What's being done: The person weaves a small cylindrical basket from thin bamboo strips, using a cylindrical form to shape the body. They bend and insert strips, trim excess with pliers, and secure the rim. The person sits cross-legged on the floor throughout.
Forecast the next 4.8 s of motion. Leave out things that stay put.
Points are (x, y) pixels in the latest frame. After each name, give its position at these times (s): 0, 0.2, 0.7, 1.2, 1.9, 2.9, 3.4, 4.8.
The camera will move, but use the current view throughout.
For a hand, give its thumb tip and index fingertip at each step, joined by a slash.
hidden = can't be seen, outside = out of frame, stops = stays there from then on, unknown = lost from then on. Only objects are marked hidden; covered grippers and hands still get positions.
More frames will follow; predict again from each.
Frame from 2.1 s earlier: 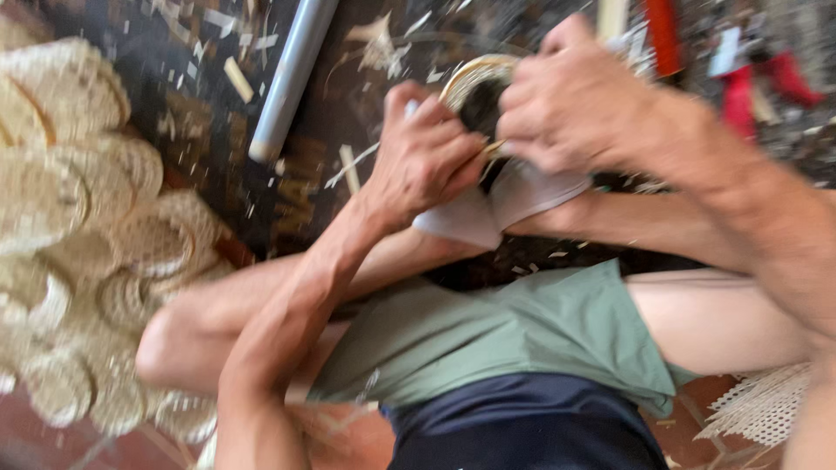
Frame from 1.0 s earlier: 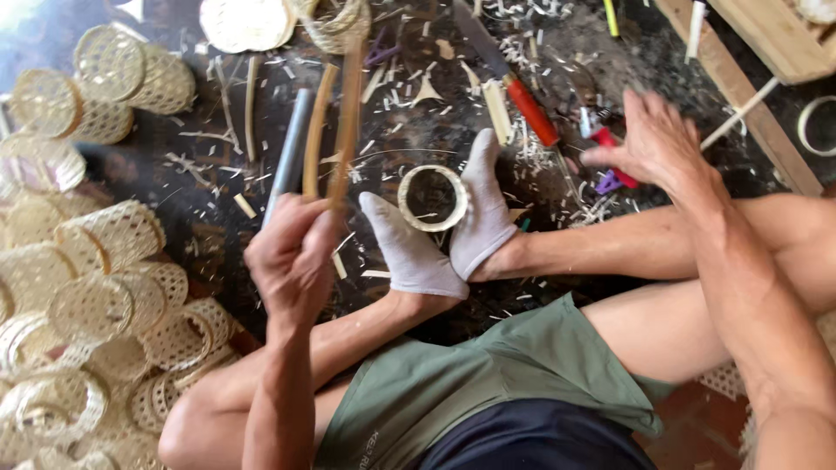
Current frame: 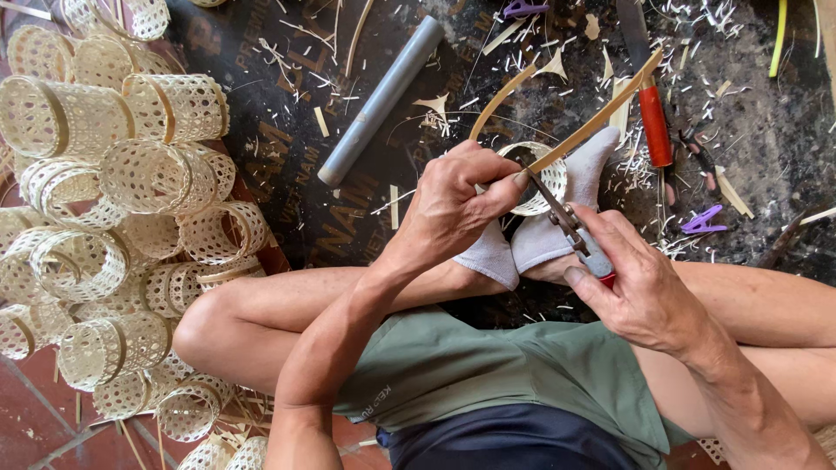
curved bamboo rim strip: (520, 170) (521, 170) (461, 165) (579, 215) (534, 141) (529, 141) (530, 138) (528, 150)
red-handled pruning shears: (577, 238) (580, 238) (754, 160) (748, 170) stops
left hand: (519, 181)/(518, 179) (517, 181)/(515, 181) (393, 178)/(410, 174) (477, 242)/(495, 240) (520, 235)/(535, 208) (524, 222)/(530, 205) (505, 226)/(522, 204) (519, 212)/(516, 208)
right hand: (574, 274)/(574, 206) (576, 267)/(575, 204) (726, 174)/(796, 146) (703, 225)/(677, 203) (556, 263)/(558, 216) (550, 259)/(550, 206) (547, 229)/(542, 201) (555, 205)/(556, 200)

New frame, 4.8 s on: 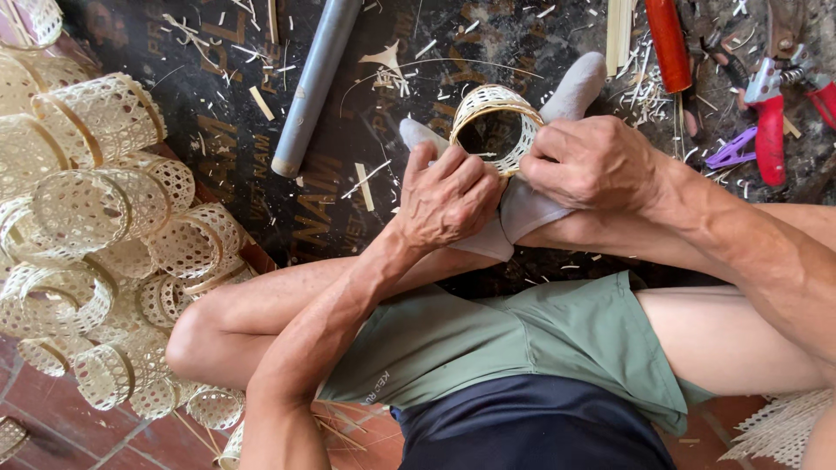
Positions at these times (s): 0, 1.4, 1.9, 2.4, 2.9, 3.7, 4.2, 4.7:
woven bamboo basket: (495, 127) (502, 126) (504, 123) (506, 126) (502, 132) (480, 239) (463, 217) (469, 205)
left hand: (494, 185)/(488, 184) (508, 178)/(505, 174) (508, 177)/(509, 166) (506, 186)/(514, 177) (503, 189)/(513, 178) (469, 260)/(471, 233) (464, 263)/(461, 244) (460, 269)/(444, 256)
right hand: (536, 171)/(535, 167) (547, 176)/(558, 168) (535, 163)/(552, 164) (549, 191)/(545, 169) (543, 176)/(536, 169) (528, 243)/(507, 224) (500, 272)/(488, 246) (486, 262)/(509, 247)

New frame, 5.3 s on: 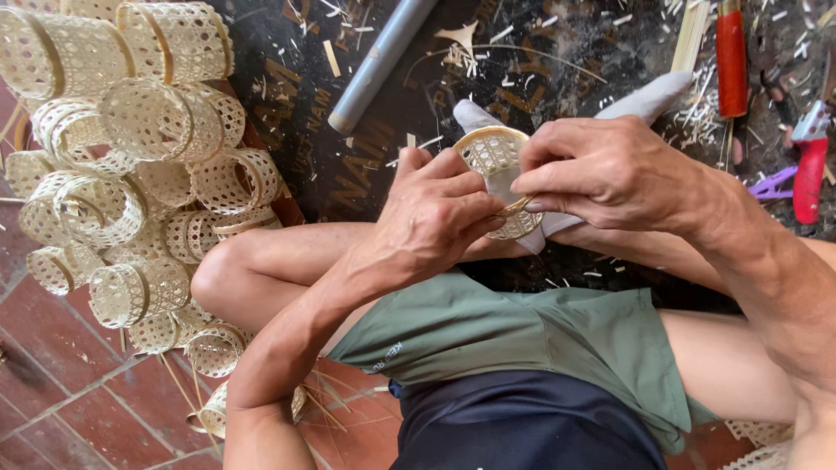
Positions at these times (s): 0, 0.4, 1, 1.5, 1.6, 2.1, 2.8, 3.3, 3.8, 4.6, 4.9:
woven bamboo basket: (500, 180) (503, 175) (491, 233) (494, 235) (492, 233) (527, 313) (572, 388) (605, 380) (612, 355) (514, 248) (518, 251)
left hand: (499, 230)/(496, 213) (500, 213)/(492, 200) (466, 227)/(480, 191) (463, 229)/(478, 186) (464, 225)/(480, 184) (467, 267)/(476, 250) (533, 357)/(557, 331) (529, 312)/(546, 297) (566, 322)/(574, 277) (505, 242)/(526, 219) (518, 238)/(542, 216)
right hand: (546, 206)/(519, 185) (532, 186)/(526, 171) (553, 209)/(529, 178) (542, 211)/(541, 197) (539, 213)/(540, 196) (554, 265)/(546, 258) (600, 357)/(619, 343) (646, 314)/(646, 300) (627, 312)/(611, 296) (572, 230)/(555, 204) (571, 235)/(580, 226)

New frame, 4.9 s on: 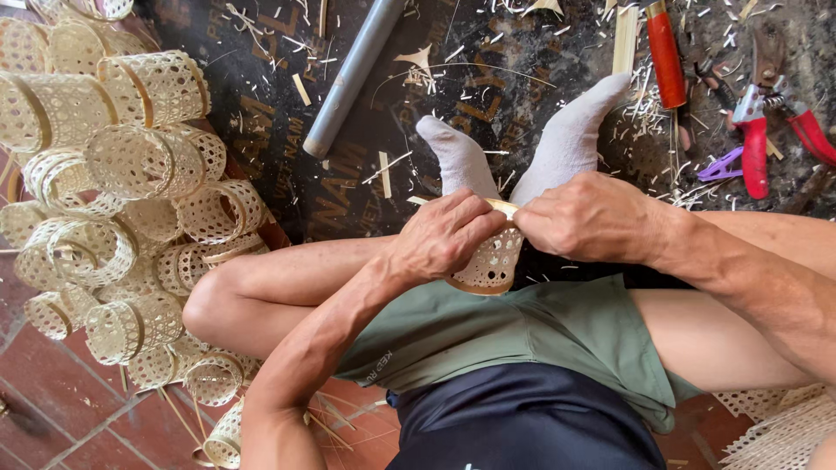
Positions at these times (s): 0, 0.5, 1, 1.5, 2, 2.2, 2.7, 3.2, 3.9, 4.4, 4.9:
woven bamboo basket: (487, 251) (480, 238) (480, 239) (500, 235) (507, 215) (496, 221) (485, 198) (479, 185) (487, 226) (486, 221) (476, 223)
left hand: (486, 239)/(505, 216) (459, 230)/(463, 212) (467, 229)/(471, 205) (462, 237)/(466, 217) (474, 253)/(467, 227) (450, 232)/(447, 203) (445, 180)/(448, 160) (441, 139)/(448, 134) (471, 218)/(466, 196) (475, 219)/(474, 198) (473, 240)/(463, 222)
right hand: (534, 231)/(541, 221) (525, 228)/(515, 199) (518, 213)/(524, 201) (540, 206)/(527, 185) (551, 209)/(549, 188) (543, 209)/(537, 193) (525, 171)/(519, 155) (493, 133)/(505, 126) (503, 207)/(506, 196) (515, 201)/(509, 193) (510, 229)/(513, 214)

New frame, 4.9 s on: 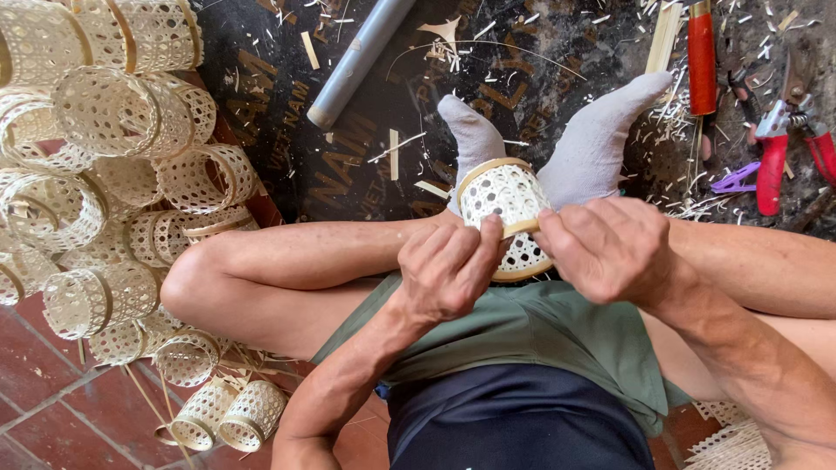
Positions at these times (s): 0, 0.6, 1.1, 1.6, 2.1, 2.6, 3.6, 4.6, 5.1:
woven bamboo basket: (507, 218) (498, 213) (508, 190) (510, 189) (504, 190) (495, 171) (492, 173) (473, 181) (476, 182)
left hand: (501, 236)/(495, 216) (485, 209)/(483, 191) (472, 204)/(467, 176) (476, 228)/(467, 186) (482, 189)/(483, 151) (474, 195)/(450, 134) (465, 166)/(453, 132) (427, 213)/(424, 174) (433, 220)/(428, 190)
right hand: (541, 228)/(550, 212) (529, 201)/(535, 197) (574, 163)/(568, 144) (557, 196)/(563, 173) (540, 191)/(540, 161) (546, 181)/(548, 145) (519, 145)/(522, 133) (512, 199)/(512, 156) (511, 197)/(512, 156)

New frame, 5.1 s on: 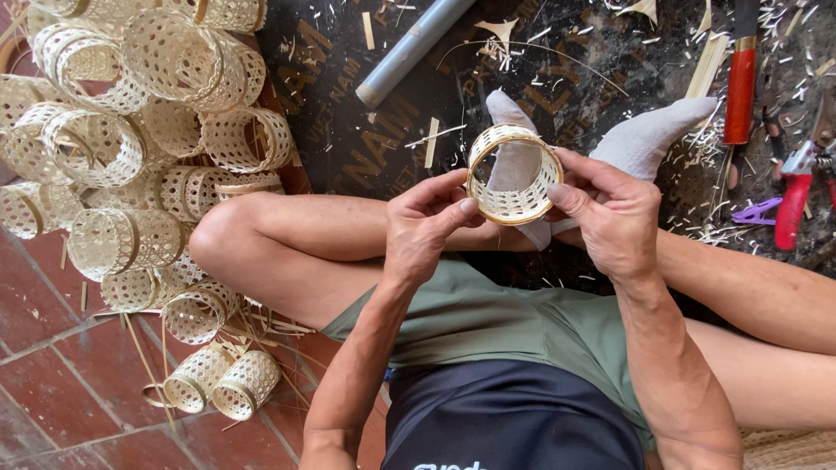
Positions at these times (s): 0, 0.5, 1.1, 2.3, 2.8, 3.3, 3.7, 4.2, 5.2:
woven bamboo basket: (513, 175) (599, 125) outside outside stops
gray plastic pipe: (418, 42) (418, 42) (418, 42) (442, 6) outside (553, 98) (718, 103) (664, 125) (627, 146)
long straight bamboo strip: hidden hidden hidden hidden outside outside outside (827, 286) outside
left hand: (469, 204)/(467, 176) (516, 166)/(519, 137) (494, 113)/(493, 96) (436, 53)/(414, 6) (406, 29)/(377, 3) (550, 115)/(562, 77) (638, 135)/(679, 134) (596, 136)/(651, 161) (581, 136)/(636, 164)
right hand: (550, 191)/(556, 153) (676, 124)/(684, 98) outside unknown

